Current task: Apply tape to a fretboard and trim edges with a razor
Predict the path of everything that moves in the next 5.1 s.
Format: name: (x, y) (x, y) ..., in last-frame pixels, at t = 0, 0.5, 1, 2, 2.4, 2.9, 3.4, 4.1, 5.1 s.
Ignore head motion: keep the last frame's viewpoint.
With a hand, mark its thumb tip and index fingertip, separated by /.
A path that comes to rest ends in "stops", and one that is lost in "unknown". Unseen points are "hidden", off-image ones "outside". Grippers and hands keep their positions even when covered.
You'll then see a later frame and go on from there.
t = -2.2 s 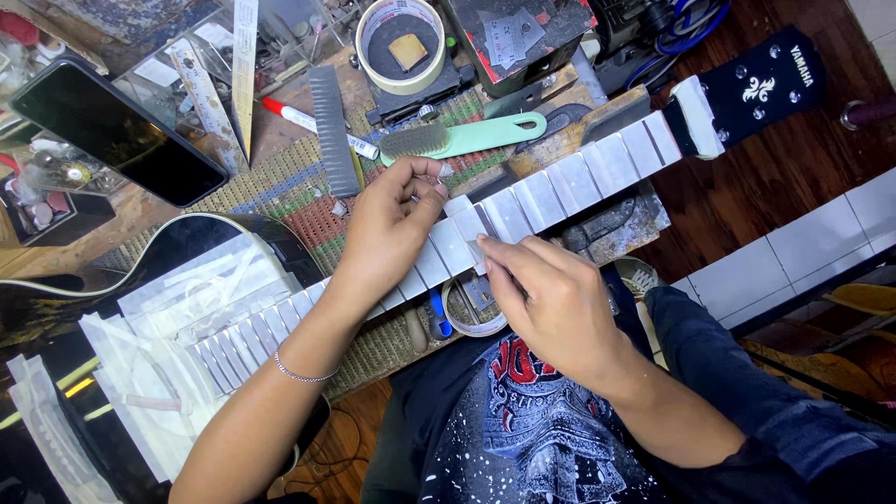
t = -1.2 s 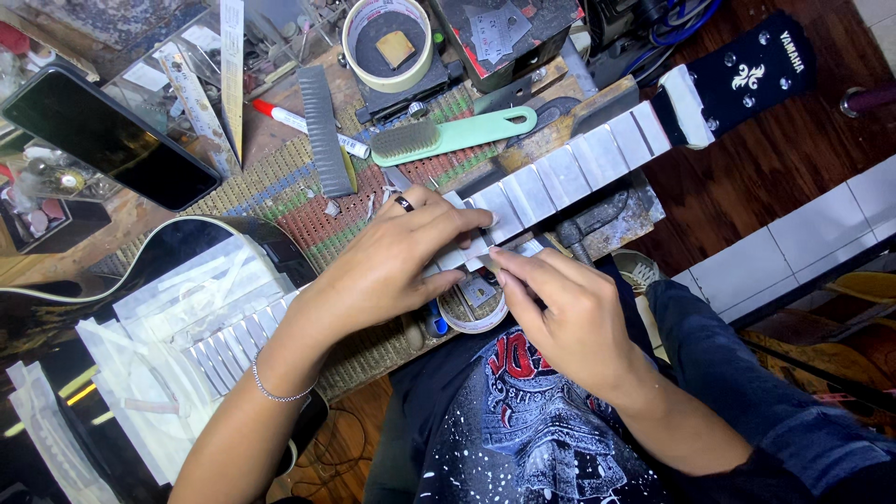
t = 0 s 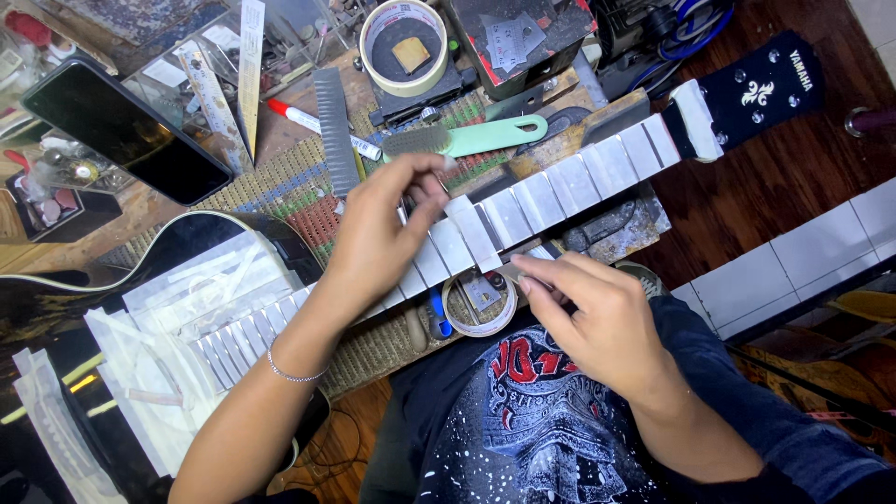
razor blade: (511, 270) (482, 227) (477, 234) (496, 253) (495, 267) (499, 266) (504, 265) (497, 267) (499, 256)
left hand: (442, 207)/(446, 168) (399, 172)/(404, 148) (404, 176)/(416, 150) (422, 184)/(435, 155) (412, 173)/(431, 151) (379, 156)/(393, 144) (425, 183)/(438, 158) (452, 208)/(444, 163) (452, 203)/(421, 189)
right hand: (523, 282)/(507, 266) (492, 240)/(479, 215) (485, 242)/(470, 222) (506, 262)/(493, 239) (509, 273)/(492, 253) (513, 272)/(498, 252) (517, 269)/(501, 252) (511, 273)/(495, 255) (512, 260)/(498, 243)

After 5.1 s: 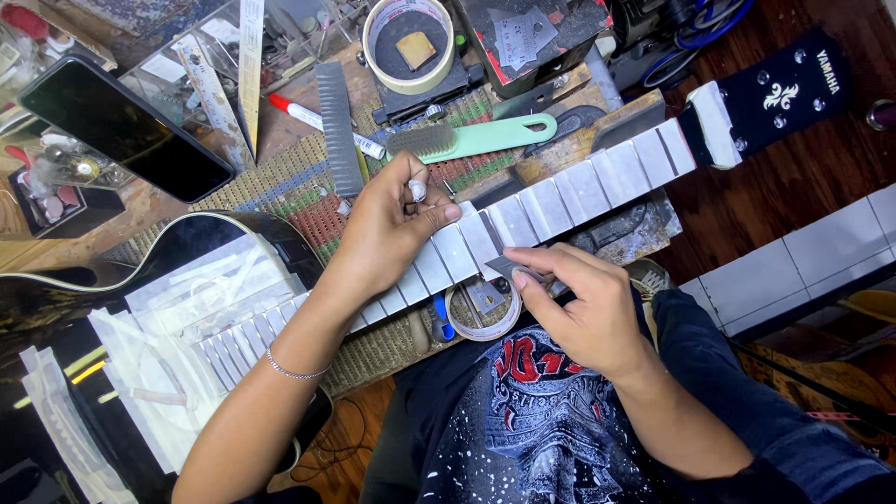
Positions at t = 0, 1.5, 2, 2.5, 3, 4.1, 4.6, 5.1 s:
razor blade: (503, 266) (562, 251) (600, 251) (648, 236) (639, 249) stops
left hand: (456, 208)/(425, 194) (441, 210)/(426, 200) (482, 266)/(452, 219) (491, 269)/(466, 238) (475, 288)/(461, 220) (470, 268)/(453, 207) (398, 180)/(387, 137) (370, 182)/(388, 123)
right hand: (516, 270)/(502, 253) (575, 255)/(567, 236) (614, 258)/(611, 237) (657, 243)/(655, 218) (644, 259)/(651, 249) (652, 245)/(667, 214) (690, 236)/(682, 227) (502, 339)/(508, 329)

